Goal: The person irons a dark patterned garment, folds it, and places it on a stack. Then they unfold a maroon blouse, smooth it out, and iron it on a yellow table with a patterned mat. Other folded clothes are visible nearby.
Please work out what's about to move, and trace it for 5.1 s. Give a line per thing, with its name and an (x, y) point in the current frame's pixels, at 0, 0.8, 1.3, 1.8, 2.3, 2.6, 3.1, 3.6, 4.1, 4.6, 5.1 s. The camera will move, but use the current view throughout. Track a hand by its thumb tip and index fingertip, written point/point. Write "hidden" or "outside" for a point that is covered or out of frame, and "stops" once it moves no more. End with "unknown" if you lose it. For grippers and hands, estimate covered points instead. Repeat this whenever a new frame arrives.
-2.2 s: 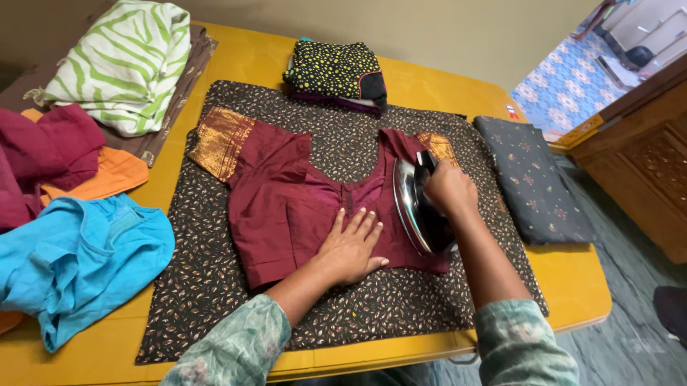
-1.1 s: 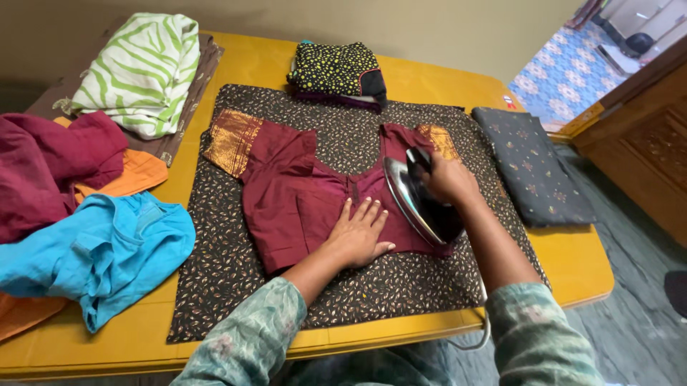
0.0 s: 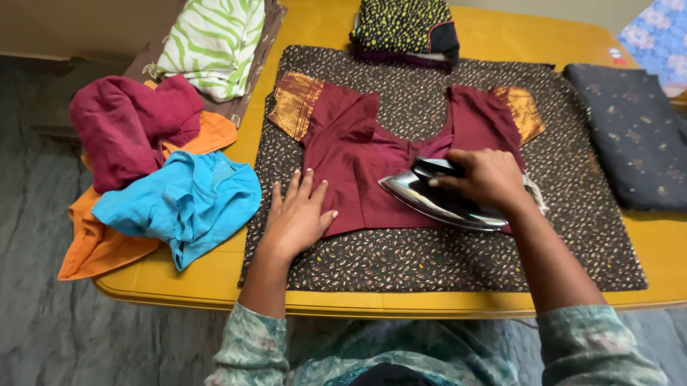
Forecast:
black and chrome iron: (442, 197) (414, 205) (492, 223) (422, 209) (380, 186) (381, 165) (388, 202) (370, 160) (414, 217) (492, 212) (513, 209)
left hand: (335, 214)/(323, 181) (334, 215)/(323, 179) (336, 217)/(324, 183) (336, 236)/(320, 183) (332, 235)/(314, 168) (334, 238)/(318, 175) (332, 238)/(312, 178) (332, 234)/(318, 184) (334, 239)/(321, 184) (333, 236)/(319, 181) (339, 230)/(324, 178)
right hand: (431, 184)/(449, 168) (392, 189)/(410, 175) (474, 213)/(486, 193) (414, 203)/(418, 179) (358, 172)/(381, 161) (359, 137)/(384, 130) (361, 185)/(390, 170) (352, 126)/(374, 126) (389, 191)/(417, 181) (478, 179)/(509, 177) (497, 180)/(527, 177)

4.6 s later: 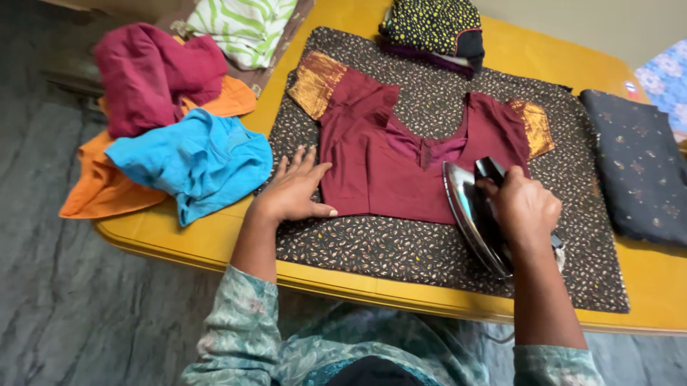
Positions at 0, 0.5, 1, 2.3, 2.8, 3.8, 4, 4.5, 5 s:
black and chrome iron: (488, 218) (507, 218) (430, 194) (376, 176) (373, 158) (418, 190) (417, 187) (413, 186) (430, 190)
maroon blouse with gold cuffs: (419, 175) (419, 175) (419, 175) (419, 175) (419, 175) (423, 154) (420, 150) (401, 150) (403, 158)
left hand: (332, 216)/(327, 162) (340, 211)/(333, 159) (338, 202)/(328, 154) (340, 210)/(308, 151) (340, 211)/(314, 153) (311, 95)/(288, 91) (308, 96)/(289, 89) (301, 79)/(296, 74) (367, 143)/(351, 102)
right hand: (480, 184)/(510, 187) (498, 189)/(526, 190) (421, 180)/(446, 171) (367, 157)/(398, 144) (363, 124)/(390, 115) (406, 154)/(439, 153) (407, 153)/(440, 151) (407, 154)/(440, 151) (423, 157)/(458, 158)

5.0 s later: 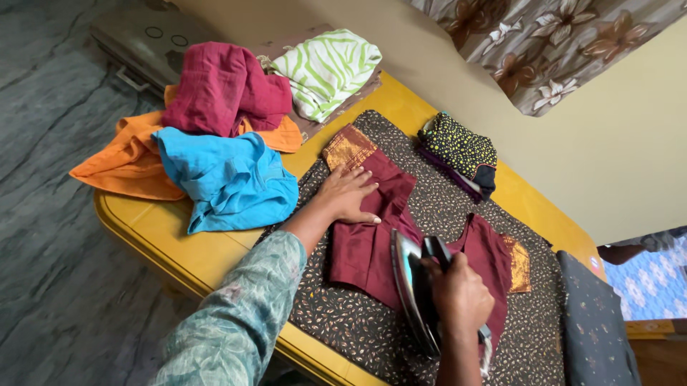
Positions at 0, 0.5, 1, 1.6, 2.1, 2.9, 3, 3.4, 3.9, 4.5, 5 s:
black and chrome iron: (424, 292) (471, 321) (506, 347) (519, 351) (519, 351) (519, 351) (519, 351) (519, 351) (502, 346) (471, 316) (395, 260)
right hand: (425, 258)/(455, 271) (471, 289)/(503, 307) (511, 311)/(554, 312) (419, 260)/(423, 252) (405, 263)/(416, 248) (381, 286)/(395, 248) (378, 286)/(394, 248) (391, 275)/(406, 261) (517, 335)/(541, 351) (486, 309)/(511, 295) (401, 242)/(426, 225)

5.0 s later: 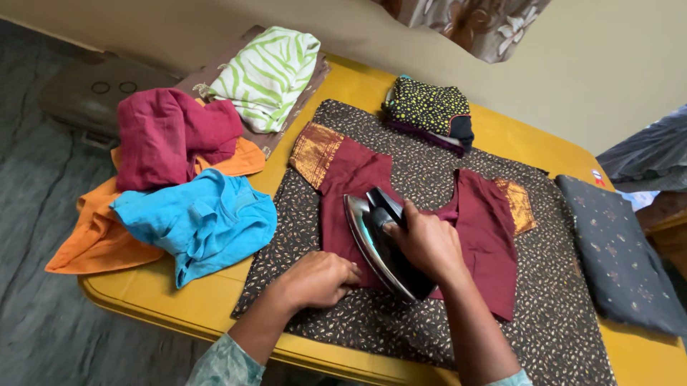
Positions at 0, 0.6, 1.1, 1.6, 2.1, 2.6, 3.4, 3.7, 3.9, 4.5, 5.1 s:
black and chrome iron: (386, 244) (384, 213) (382, 218) (379, 204) (380, 202) (379, 205) (377, 198) (367, 215) (359, 196) (362, 210) (363, 214)
left hand: (344, 291)/(358, 284) (342, 290)/(360, 285) (343, 290)/(360, 285) (344, 290)/(359, 284) (342, 289)/(359, 283) (342, 289)/(357, 284) (354, 287)/(347, 277) (355, 289)/(344, 278) (355, 289)/(345, 281) (356, 290)/(345, 281) (357, 277)/(345, 271)
right hand: (387, 225)/(407, 200) (390, 189)/(420, 169) (386, 192)/(401, 159) (389, 177)/(400, 145) (392, 178)/(401, 147) (386, 181)/(398, 146) (382, 176)/(391, 140) (371, 194)/(379, 156) (366, 172)/(373, 137) (365, 190)/(367, 149) (360, 193)/(358, 147)

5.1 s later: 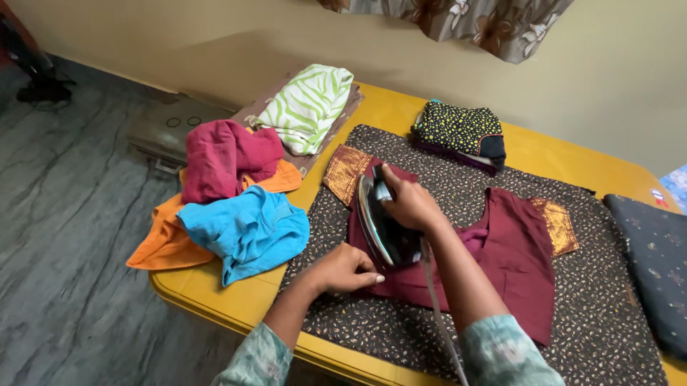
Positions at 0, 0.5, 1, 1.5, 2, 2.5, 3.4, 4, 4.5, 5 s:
black and chrome iron: (388, 223) (391, 227) (375, 197) (370, 198) (369, 195) (364, 180) (378, 189) (403, 216) (409, 223) (412, 212)
left hand: (380, 282)/(369, 277) (331, 178)/(322, 176) (326, 179)/(318, 172) (325, 177)/(320, 172) (325, 176)/(323, 173) (325, 179)/(323, 173) (325, 177)/(327, 174) stops
right hand: (386, 203)/(385, 161) (391, 210)/(389, 168) (375, 181)/(372, 143) (377, 185)/(367, 149) (370, 186)/(353, 145) (373, 161)/(359, 128) (389, 170)/(386, 135) (414, 195)/(421, 158) (424, 204)/(433, 167) (423, 191)/(433, 157)

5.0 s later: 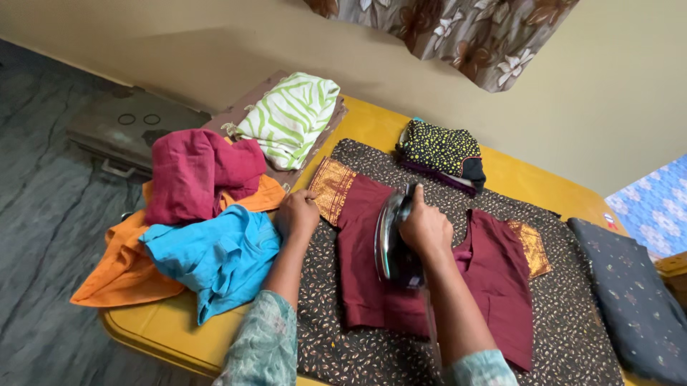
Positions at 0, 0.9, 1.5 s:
right hand: (413, 217)/(423, 182) (406, 232)/(408, 190) (402, 222)/(406, 179)

